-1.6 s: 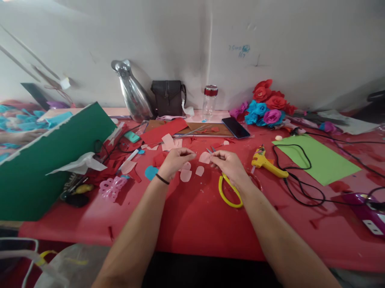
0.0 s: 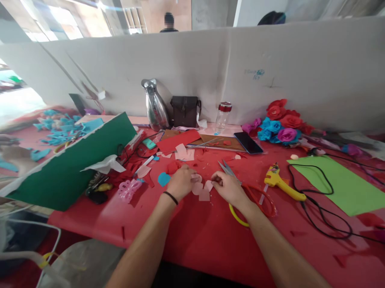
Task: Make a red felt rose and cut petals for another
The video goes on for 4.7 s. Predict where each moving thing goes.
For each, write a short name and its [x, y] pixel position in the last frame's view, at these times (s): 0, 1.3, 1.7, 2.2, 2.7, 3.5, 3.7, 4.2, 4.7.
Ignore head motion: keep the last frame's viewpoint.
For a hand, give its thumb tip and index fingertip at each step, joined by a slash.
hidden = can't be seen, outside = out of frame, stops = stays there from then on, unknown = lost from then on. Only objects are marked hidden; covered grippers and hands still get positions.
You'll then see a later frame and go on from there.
red felt sheet: [177, 142] [177, 142] [177, 142] [177, 142] [177, 142] [177, 142] [177, 142] [181, 140] [170, 121]
large pink felt scrap: [185, 154] [185, 154] [185, 154] [191, 156] [190, 161] [182, 154] [186, 158] stops
right hand: [213, 182]/[211, 181] [204, 193]/[198, 191] stops

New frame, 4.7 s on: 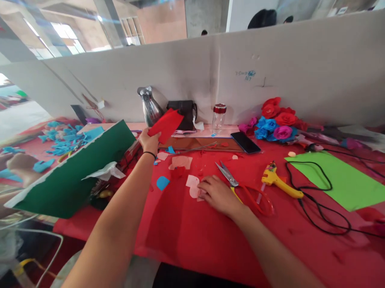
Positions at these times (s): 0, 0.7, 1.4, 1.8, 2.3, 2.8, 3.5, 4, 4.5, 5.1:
red felt sheet: [166, 126] [229, 163] [211, 169] [213, 168] [193, 164] [191, 158] [194, 159] [183, 164] [174, 162] [171, 161]
left hand: [160, 133]/[155, 131] [205, 173]/[204, 166] [208, 172]/[208, 162] [207, 169]/[209, 163] [189, 159]/[188, 156] [189, 163]/[185, 162] [196, 163]/[194, 162] [198, 175]/[195, 169] [193, 167]/[190, 165] [185, 161]/[181, 159]
right hand: [201, 194]/[197, 191] [224, 163]/[224, 161] [215, 169]/[216, 160] [220, 163]/[217, 161] [206, 177]/[207, 171] [223, 162]/[220, 164] [214, 168]/[215, 169] [215, 166]/[217, 167] [236, 199]/[232, 184] [230, 194]/[235, 175]

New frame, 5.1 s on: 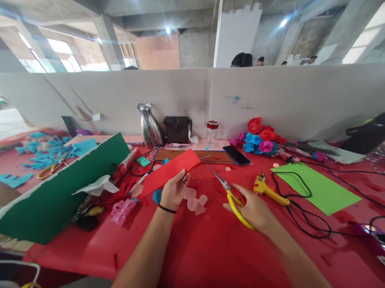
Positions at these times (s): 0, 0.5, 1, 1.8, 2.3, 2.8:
yellow and red handled scissors: [232, 195] [218, 195] [218, 189] stops
right hand: [227, 203]/[230, 185] [214, 197]/[207, 188] [212, 187]/[208, 185] [212, 191]/[208, 185] unknown

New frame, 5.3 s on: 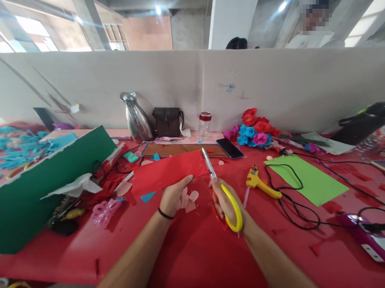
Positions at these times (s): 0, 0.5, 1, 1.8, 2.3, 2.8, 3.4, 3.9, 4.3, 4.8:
red felt sheet: [170, 173] [166, 167] [175, 169] [173, 169] [152, 165] [140, 164] [163, 166] [163, 166] [127, 162] [183, 165]
yellow and red handled scissors: [220, 189] [217, 192] [220, 209] stops
small pink felt petal: [194, 196] [194, 196] [194, 196] [194, 196] [194, 196] [195, 197] [203, 179] [205, 178] [203, 181] [204, 184]
left hand: [195, 176]/[190, 175] [184, 174]/[181, 172] [186, 181]/[183, 178] [182, 182]/[180, 179] [167, 171]/[163, 168] [166, 166]/[161, 163] [179, 171]/[180, 168] [181, 174]/[177, 168] [141, 162]/[135, 166] [185, 176]/[182, 165]
right hand: [213, 178]/[211, 190] [217, 193]/[219, 189] [206, 163]/[201, 164] [211, 167]/[212, 159] [222, 166]/[225, 159] [198, 195]/[198, 194] [205, 174]/[206, 174] [206, 174]/[208, 174] [203, 176]/[204, 175] [205, 179]/[208, 180]

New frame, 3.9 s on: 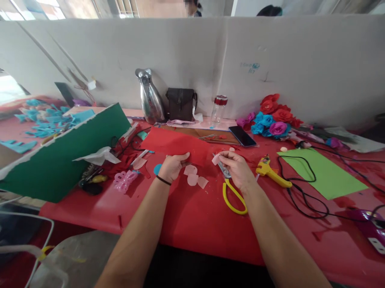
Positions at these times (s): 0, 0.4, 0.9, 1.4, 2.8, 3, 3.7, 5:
red felt sheet: [176, 146] [143, 138] [196, 146] [207, 150] [206, 151] [206, 150] [207, 147] [224, 155]
small pink felt petal: [217, 159] [214, 162] [216, 164] [212, 163] [203, 169] [203, 168] [201, 166] [198, 155]
left hand: [192, 154]/[189, 149] [156, 140]/[150, 143] [197, 155]/[194, 146] [206, 161]/[207, 154] [203, 161]/[201, 162] [203, 159]/[202, 163] unknown
right hand: [218, 157]/[219, 157] [214, 158]/[214, 158] [217, 160]/[219, 162] [211, 159]/[212, 162] [204, 165]/[205, 167] [204, 165]/[204, 167] [208, 161]/[209, 159] [210, 159]/[214, 152]

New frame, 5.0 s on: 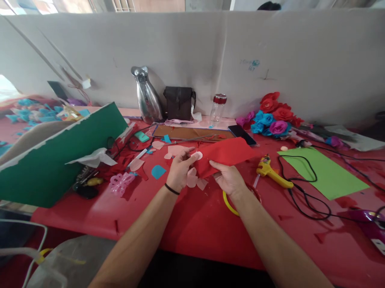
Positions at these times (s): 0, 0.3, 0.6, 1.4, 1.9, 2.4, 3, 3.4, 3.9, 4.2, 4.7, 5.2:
red felt sheet: [224, 155] [226, 155] [225, 156] [221, 158] [211, 158] [211, 158] [211, 159] [212, 159] [213, 160] stops
yellow and red handled scissors: [230, 202] [230, 202] [230, 202] [230, 202] [230, 186] [246, 190] [231, 214] [224, 198] [221, 190] [221, 190] [219, 188] [222, 191]
small pink felt petal: [197, 156] [197, 155] [196, 154] [194, 155] [189, 156] [189, 156] [189, 156] [190, 157] stops
left hand: [201, 155]/[196, 151] [201, 157]/[193, 159] [201, 154]/[193, 157] [201, 154]/[200, 157] [195, 156]/[195, 157] [195, 157]/[194, 158] [195, 156]/[194, 158] [196, 156]/[194, 159] stops
right hand: [210, 160]/[213, 152] [210, 160]/[213, 154] [209, 160]/[211, 153] [206, 161]/[210, 154] [234, 194]/[230, 184] [248, 205]/[245, 186] [242, 212]/[226, 219] [225, 193]/[219, 203] [219, 189]/[220, 201] [219, 190]/[223, 211] [214, 189]/[222, 204] [216, 188]/[223, 209]

